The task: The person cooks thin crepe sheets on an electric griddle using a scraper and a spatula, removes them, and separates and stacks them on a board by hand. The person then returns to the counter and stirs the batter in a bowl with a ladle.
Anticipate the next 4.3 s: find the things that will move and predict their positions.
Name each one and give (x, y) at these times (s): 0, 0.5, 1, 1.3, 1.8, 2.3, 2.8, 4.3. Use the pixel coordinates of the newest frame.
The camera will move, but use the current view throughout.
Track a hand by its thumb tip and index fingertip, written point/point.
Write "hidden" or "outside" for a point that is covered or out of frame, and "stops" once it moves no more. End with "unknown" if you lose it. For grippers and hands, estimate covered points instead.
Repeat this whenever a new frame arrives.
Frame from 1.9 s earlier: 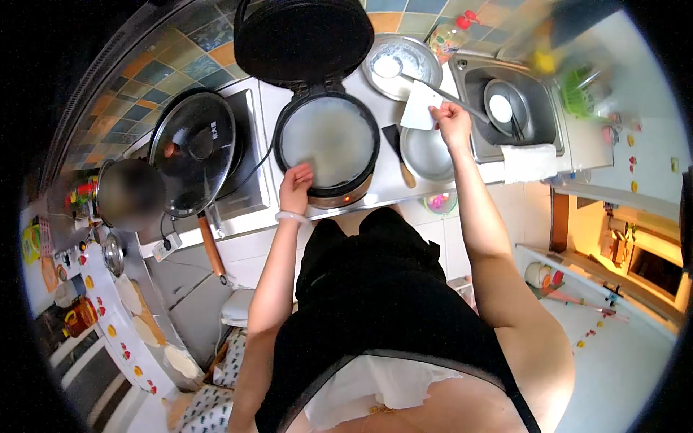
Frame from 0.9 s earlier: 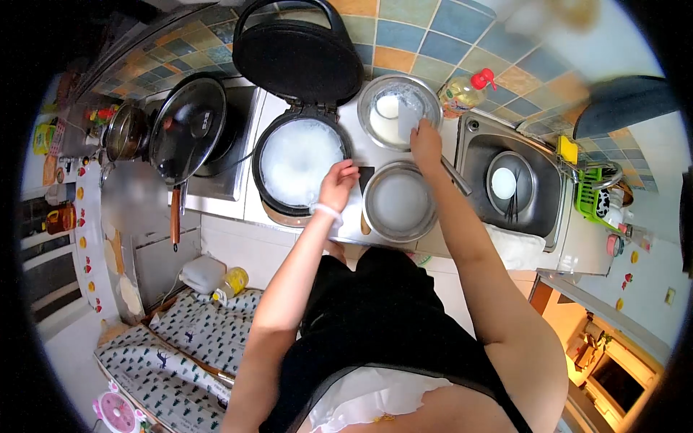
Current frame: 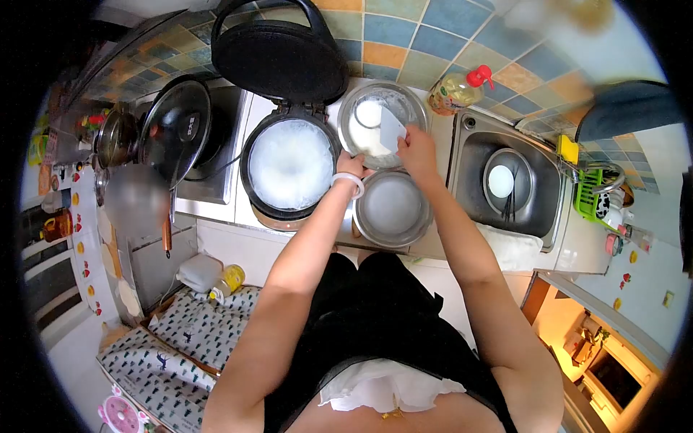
white plastic scraper: (392, 131) (406, 142) (400, 124) (386, 120) (395, 112) (409, 112) (393, 114) (290, 143)
steel bowl of batter: (382, 123) (382, 125) (390, 113) stops
long-handled steel ladle: (370, 114) (441, 148) (434, 160) (424, 158) (371, 103) (359, 125) stops
left hand: (364, 153)/(358, 148) (364, 160)/(359, 151) (373, 147)/(365, 138) (377, 147)/(369, 134) (378, 143)/(372, 133) (359, 167)/(349, 149) (325, 171)/(319, 151) (257, 173)/(265, 156)
right hand: (400, 141)/(405, 140) (412, 135)/(412, 131) (407, 134)/(411, 134) (388, 129)/(391, 135) (399, 123)/(402, 130) (412, 121)/(411, 128) (396, 126)/(396, 133) (295, 155)/(298, 152)

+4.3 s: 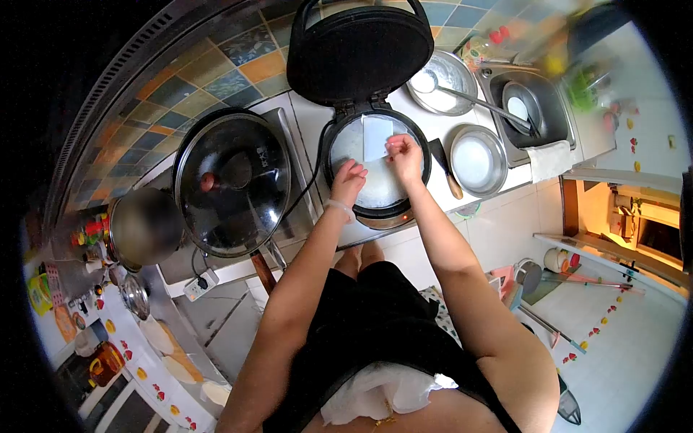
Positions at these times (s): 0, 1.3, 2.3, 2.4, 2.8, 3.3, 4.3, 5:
white plastic scraper: (377, 137) (375, 135) (388, 137) (392, 139) (388, 139) (409, 156) stops
left hand: (360, 178)/(353, 160) (361, 180)/(357, 161) (368, 179)/(366, 160) (367, 180)/(365, 160) (363, 163)/(361, 146) (364, 156)/(364, 142) (369, 165)/(372, 149) (374, 167)/(377, 150)
right hand: (388, 146)/(390, 142) (388, 142)/(391, 140) (397, 149)/(401, 149) (401, 149)/(405, 150) (397, 150)/(399, 150) (417, 168)/(420, 169) (413, 170)/(418, 172) (405, 166)/(411, 167)

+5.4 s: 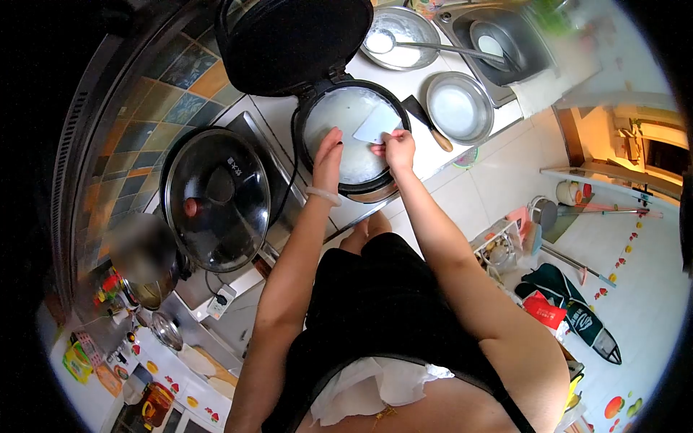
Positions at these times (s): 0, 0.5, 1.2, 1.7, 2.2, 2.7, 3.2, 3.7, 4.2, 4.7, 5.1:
white plastic scraper: (377, 123) (355, 112) (375, 120) (366, 118) (366, 117) (425, 119) (419, 40) (408, 40) (386, 43) (398, 31) (417, 35)
long-handled steel ladle: (435, 47) (435, 47) (435, 47) (435, 47) (435, 47) (435, 47) (435, 47) (435, 47) (435, 47) (435, 47) (451, 49)
left hand: (338, 146)/(338, 129) (326, 147)/(323, 133) (333, 153)/(328, 138) (334, 159)/(331, 143) (333, 158)/(330, 142) (343, 160)/(337, 142) (395, 114)/(383, 100) (422, 86)/(396, 77) (427, 84)/(399, 74) (420, 88)/(395, 82) (408, 63)/(397, 62)
right hand: (384, 135)/(391, 134) (366, 118)/(370, 118) (384, 132)/(390, 134) (373, 127)/(379, 127) (373, 129)/(381, 128) (439, 128)/(441, 128) (433, 47)/(433, 42) (422, 42)/(419, 38) (397, 52)/(402, 50) (411, 40)/(414, 38) (426, 43)/(425, 37)

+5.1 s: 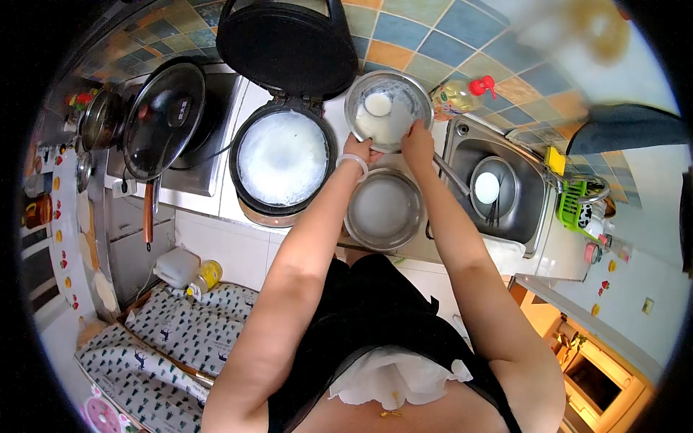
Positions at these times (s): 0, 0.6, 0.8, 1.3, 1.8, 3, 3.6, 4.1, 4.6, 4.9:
white plastic scraper: (407, 122) (386, 123) (384, 122) (407, 121) (359, 146) (279, 196) (283, 193) (293, 171) (291, 175) (287, 189)
long-handled steel ladle: (436, 159) (420, 165) (421, 161) (448, 175) (404, 146) stops
left hand: (373, 138)/(368, 131) (369, 146)/(360, 129) (369, 147)/(362, 130) (373, 146)/(367, 140) (306, 216)/(299, 192) (254, 207)/(262, 198) (213, 210)/(228, 196) (212, 219)/(229, 207) (212, 225)/(230, 214) (211, 230)/(230, 219)
right hand: (409, 134)/(413, 129) (383, 137)/(387, 139) (380, 135)/(383, 139) (405, 137)/(404, 138) (369, 165)/(374, 166) (296, 197)/(298, 192) (286, 205)/(296, 211) (297, 184)/(295, 188) (292, 188)/(291, 194) (288, 202)/(287, 207)

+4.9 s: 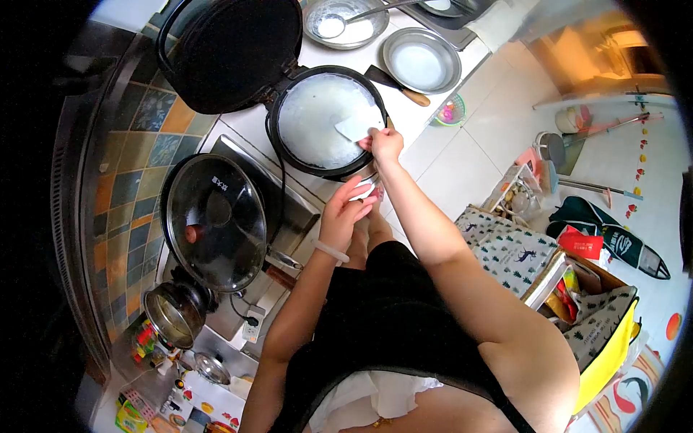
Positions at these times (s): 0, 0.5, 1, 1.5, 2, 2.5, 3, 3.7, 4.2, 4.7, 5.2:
white plastic scraper: (358, 123) (359, 128) (362, 138) (357, 138) (359, 135) (357, 136) (355, 119) (351, 140) (374, 108) (363, 117) (356, 117)
left hand: (360, 201)/(360, 178) (343, 162)/(338, 136) (347, 165)/(343, 140) (347, 169)/(342, 143) (347, 167)/(343, 142) (344, 170)/(341, 144) (342, 172)/(338, 147) (333, 188)/(324, 162) (344, 183)/(326, 166) (354, 184)/(338, 166) (351, 185)/(337, 167)
right hand: (371, 129)/(376, 132) (372, 132)/(376, 135) (371, 145)/(377, 148) (368, 144)/(370, 148) (370, 141)/(371, 145) (366, 144)/(367, 148) (364, 126)/(367, 128) (362, 141)/(360, 146) (381, 102)/(386, 102) (369, 106)/(375, 106) (361, 104)/(363, 101)

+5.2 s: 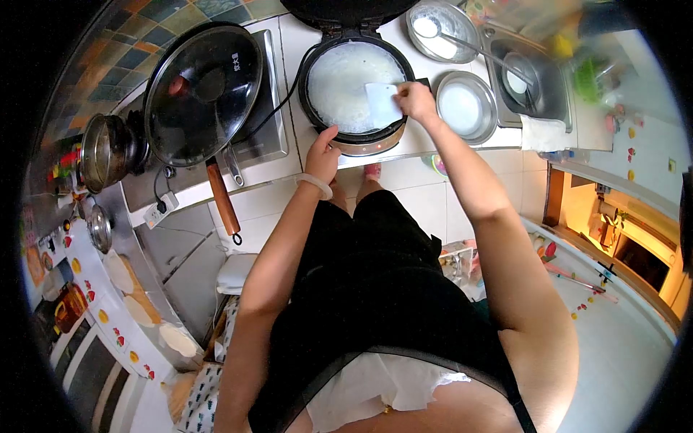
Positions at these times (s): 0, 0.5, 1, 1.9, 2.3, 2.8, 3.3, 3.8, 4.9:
white plastic scraper: (383, 104) (381, 103) (378, 102) (392, 75) (385, 84) (384, 82) (384, 89) (373, 82) (342, 105)
left hand: (336, 149)/(337, 127) (347, 146)/(343, 122) (363, 144)/(354, 122) (369, 139)/(357, 119) (373, 136)/(360, 115) (370, 138)/(357, 116) (368, 138)/(356, 116) (358, 145)/(347, 122) (336, 155)/(328, 141)
right hand: (396, 98)/(399, 97) (391, 93)/(394, 90) (384, 88)/(383, 83) (396, 63)/(396, 60) (389, 67)/(387, 65) (385, 66)/(382, 64) (385, 73)/(381, 69) (378, 69)/(377, 64) (356, 101)/(356, 92)

